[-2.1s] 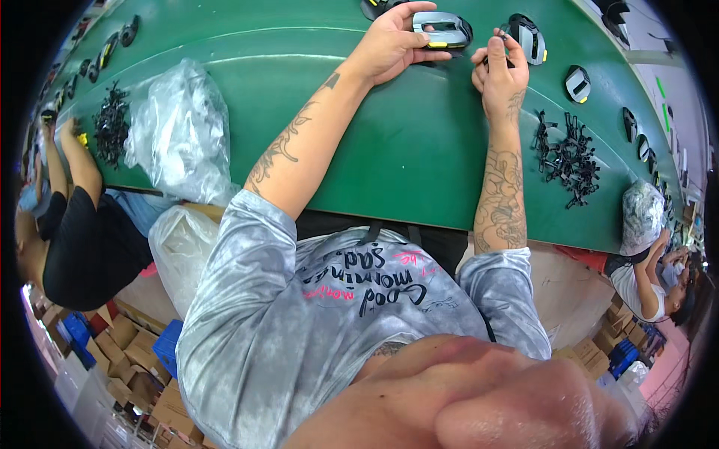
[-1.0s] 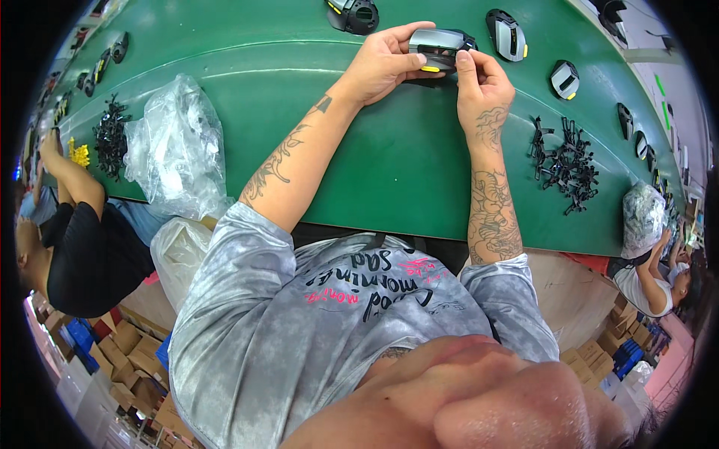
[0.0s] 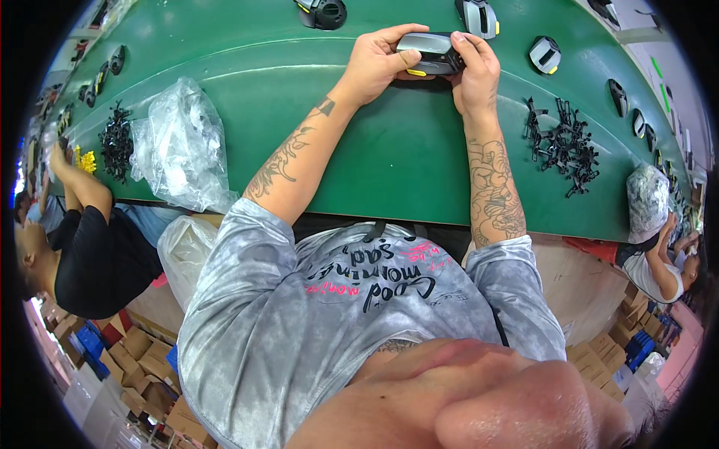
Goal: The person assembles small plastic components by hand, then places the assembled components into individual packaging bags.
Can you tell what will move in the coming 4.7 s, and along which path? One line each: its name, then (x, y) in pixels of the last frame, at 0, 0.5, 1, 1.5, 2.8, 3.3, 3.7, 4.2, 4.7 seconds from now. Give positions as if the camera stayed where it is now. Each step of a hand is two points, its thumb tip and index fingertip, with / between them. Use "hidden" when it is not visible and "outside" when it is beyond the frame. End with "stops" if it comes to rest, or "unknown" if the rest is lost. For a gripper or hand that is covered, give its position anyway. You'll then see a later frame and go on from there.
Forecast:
grey and black mouse shell: (429, 54) (229, 21) (189, 45) stops
grey and black mouse shell: (321, 10) (321, 10) (323, 4) outside (439, 51) (436, 48) (447, 52) (440, 50) (440, 43)
small black plastic insert: hidden hidden hidden (538, 101) (448, 45) (443, 46) (457, 49) (449, 48) (442, 39)
left hand: (420, 50)/(427, 29) (228, 13)/(217, 6) (332, 6)/outside (346, 2)/outside (423, 60)/(431, 39) (422, 52)/(430, 34) (425, 55)/(430, 36) (417, 43)/(425, 30) (416, 40)/(423, 27)
right hand: (457, 33)/(451, 33) (486, 33)/(489, 29) (578, 67)/(588, 68) (527, 99)/(539, 93) (459, 51)/(457, 53) (458, 49)/(466, 48) (431, 52)/(470, 30) (430, 52)/(464, 27) (451, 44)/(465, 19)

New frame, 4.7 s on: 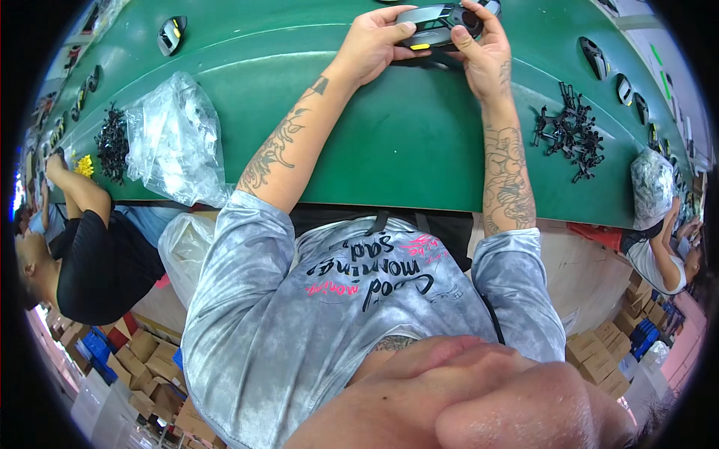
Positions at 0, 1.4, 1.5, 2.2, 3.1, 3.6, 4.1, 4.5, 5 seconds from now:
grey and black mouse shell: (438, 26) (194, 12) stops
grey and black mouse shell: hidden hidden hidden hidden (432, 45) (446, 45) (442, 41) (441, 41) (447, 39)
small black plastic insert: hidden hidden hidden hidden (482, 61) (450, 42) (442, 40) (443, 40) (446, 33)
left hand: (414, 23)/(420, 10) (378, 11)/outside (383, 16)/outside (353, 0)/outside (405, 42)/(418, 17) (427, 51)/(435, 26) (425, 47)/(433, 22) (425, 37)/(433, 19) (420, 30)/(429, 16)
right hand: (450, 26)/(464, 0) (516, 90)/(529, 76) (513, 88)/(527, 73) (505, 98)/(512, 79) (494, 64)/(509, 76) (469, 44)/(472, 49) (459, 39)/(465, 44) (451, 42)/(467, 40) (453, 40)/(471, 14)

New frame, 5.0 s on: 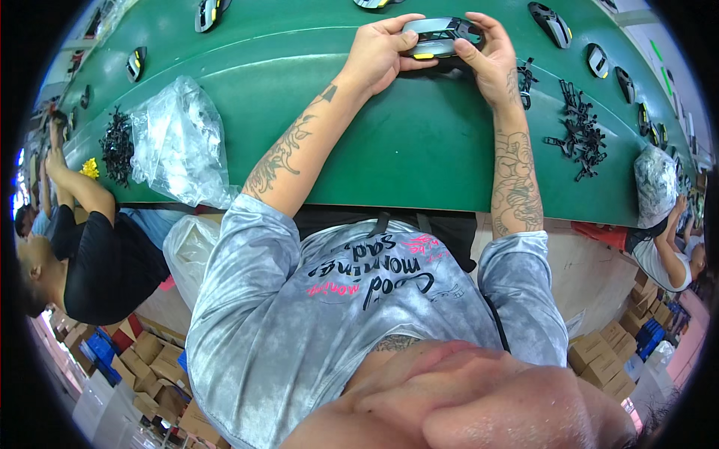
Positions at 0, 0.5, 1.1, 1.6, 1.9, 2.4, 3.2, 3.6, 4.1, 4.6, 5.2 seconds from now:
grey and black mouse shell: (442, 38) (440, 49) outside (242, 3) stops
grey and black mouse shell: (376, 2) (376, 2) (376, 2) outside (444, 49) (447, 43) (449, 44) (446, 42) (446, 54) outside outside
small black plastic insert: (526, 71) (526, 71) (507, 64) (534, 59) (540, 42) (439, 48) (445, 44) (445, 38) (442, 56) hidden hidden
small black plastic insert: (525, 99) (525, 99) (525, 99) (525, 99) (525, 99) (525, 99) (525, 99) (525, 99) (525, 99) (551, 103) (553, 69)
left hand: (416, 31)/(425, 17) (433, 58)/(436, 26) outside (362, 6)/outside (429, 56)/(430, 22) (426, 53)/(436, 22) (429, 45)/(433, 23) (421, 38)/(430, 22) (440, 76)/(440, 31) (396, 26)/outside (490, 6)/outside
right hand: (449, 40)/(466, 14) (461, 31)/(470, 23) (523, 61)/(531, 46) (533, 66)/(535, 62) (547, 50)/(546, 48) (445, 56)/(450, 57) (448, 43)/(482, 25) (453, 38)/(467, 15) (464, 33)/(461, 28) (535, 80)/(549, 70) (500, 59)/(513, 46)

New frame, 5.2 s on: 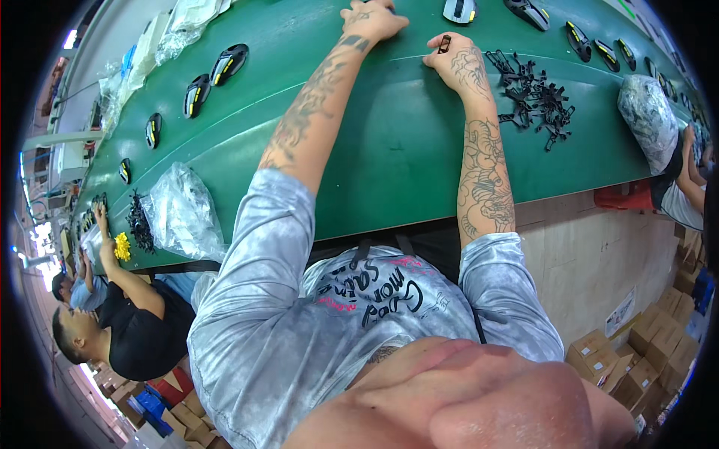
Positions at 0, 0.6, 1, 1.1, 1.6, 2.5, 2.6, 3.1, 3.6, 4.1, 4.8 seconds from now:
grey and black mouse shell: hidden (322, 78) (314, 78) (309, 76) (304, 78) (305, 78) (302, 80) (320, 87) (256, 57) stops
grey and black mouse shell: (460, 9) (460, 9) (460, 9) (460, 9) (460, 9) (460, 9) (460, 9) (460, 9) (418, 7) (393, 8) (354, 80)
small black plastic insert: (444, 45) (403, 28) (344, 65) (345, 66) (345, 66) (337, 60) (334, 64) (354, 80) hidden hidden hidden
small black plastic insert: hidden hidden hidden hidden hidden hidden hidden hidden hidden (498, 41) (363, 67)
left hand: (395, 15)/outside (347, 84)/(334, 49) (350, 80)/(345, 47) (349, 79)/(345, 46) (348, 79)/(346, 46) (326, 61)/(340, 50) (329, 63)/(338, 48) (372, 97)/(360, 55) (275, 69)/(244, 65) (406, 21)/(368, 9) (359, 87)/(356, 60)
right hand: (422, 61)/(433, 42) (406, 41)/(410, 28) (375, 69)/(371, 57) (377, 65)/(374, 49) (375, 61)/(379, 43) (369, 59)/(377, 28) (359, 65)/(366, 34) (377, 47)/(381, 41) (455, 27)/(466, 21) (501, 48)/(504, 49) (366, 54)/(369, 48)

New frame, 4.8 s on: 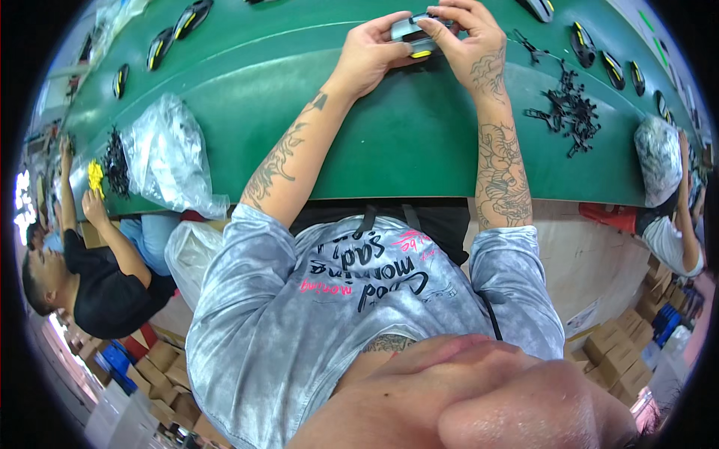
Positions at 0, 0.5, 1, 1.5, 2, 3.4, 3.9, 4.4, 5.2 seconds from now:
grey and black mouse shell: (420, 35) (411, 27) (423, 31) (428, 35) (428, 31) (270, 8) stops
grey and black mouse shell: (537, 7) (537, 7) (537, 7) (537, 7) (537, 7) (537, 7) outside outside (425, 24)
small black plastic insert: hidden hidden hidden hidden hidden (497, 20) (524, 16) (482, 2) (432, 24)
left hand: (409, 44)/(411, 16) (409, 42)/(411, 14) (408, 34)/(409, 14) (403, 34)/(409, 18) (397, 28)/(408, 13) (465, 6)/outside outside (407, 4)/outside (416, 31)/(419, 4)
right hand: (434, 13)/(439, 9) (422, 25)/(427, 12) (427, 24)/outside (424, 28)/outside (432, 30)/outside (506, 38)/(506, 27) (516, 16)/(526, 16) (490, 9)/(490, 11) (446, 24)/(451, 26)

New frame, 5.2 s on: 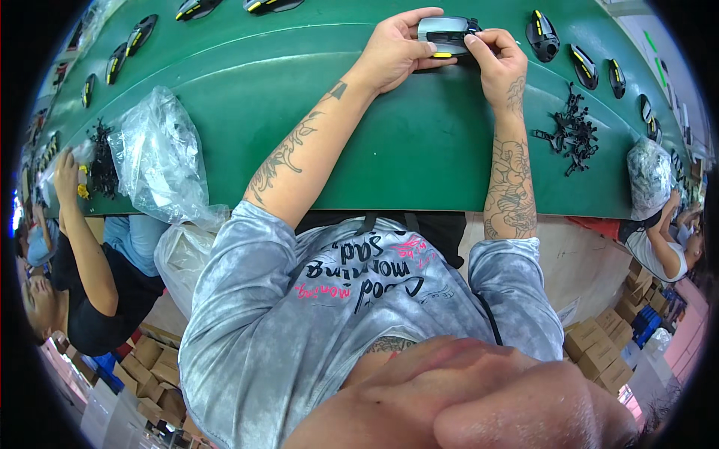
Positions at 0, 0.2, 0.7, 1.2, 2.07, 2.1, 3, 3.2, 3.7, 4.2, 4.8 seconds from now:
grey and black mouse shell: (448, 36) (450, 38) (454, 33) (456, 50) outside stops
grey and black mouse shell: (543, 36) (543, 36) (543, 36) (543, 36) hidden hidden (438, 49) (436, 25) (441, 33) (453, 39) (456, 45)
small black plastic insert: (452, 35) (450, 39) (455, 28) (459, 55) hidden hidden hidden hidden hidden hidden hidden
small black plastic insert: hidden hidden hidden hidden (572, 92) (571, 88) (490, 37) (493, 28) (450, 30) (453, 37) (462, 40)
left hand: (437, 42)/(441, 12) (438, 37)/(444, 17) (426, 32)/(439, 15) (453, 75)/(455, 29) (521, 28)/outside (523, 32)/outside (429, 28)/(435, 17) (412, 9)/(426, 3) (435, 43)/(432, 3) (444, 58)/(444, 14) (438, 41)/(444, 21)
right hand: (467, 37)/(471, 39) (457, 40)/(483, 28) (467, 39)/(480, 11) (488, 36)/(488, 23) (564, 84)/(572, 86) (564, 85)/(573, 87) (503, 43)/(510, 27) (493, 39)/(500, 27) (466, 36)/(462, 33) (472, 30)/(471, 37) (442, 37)/(477, 20)

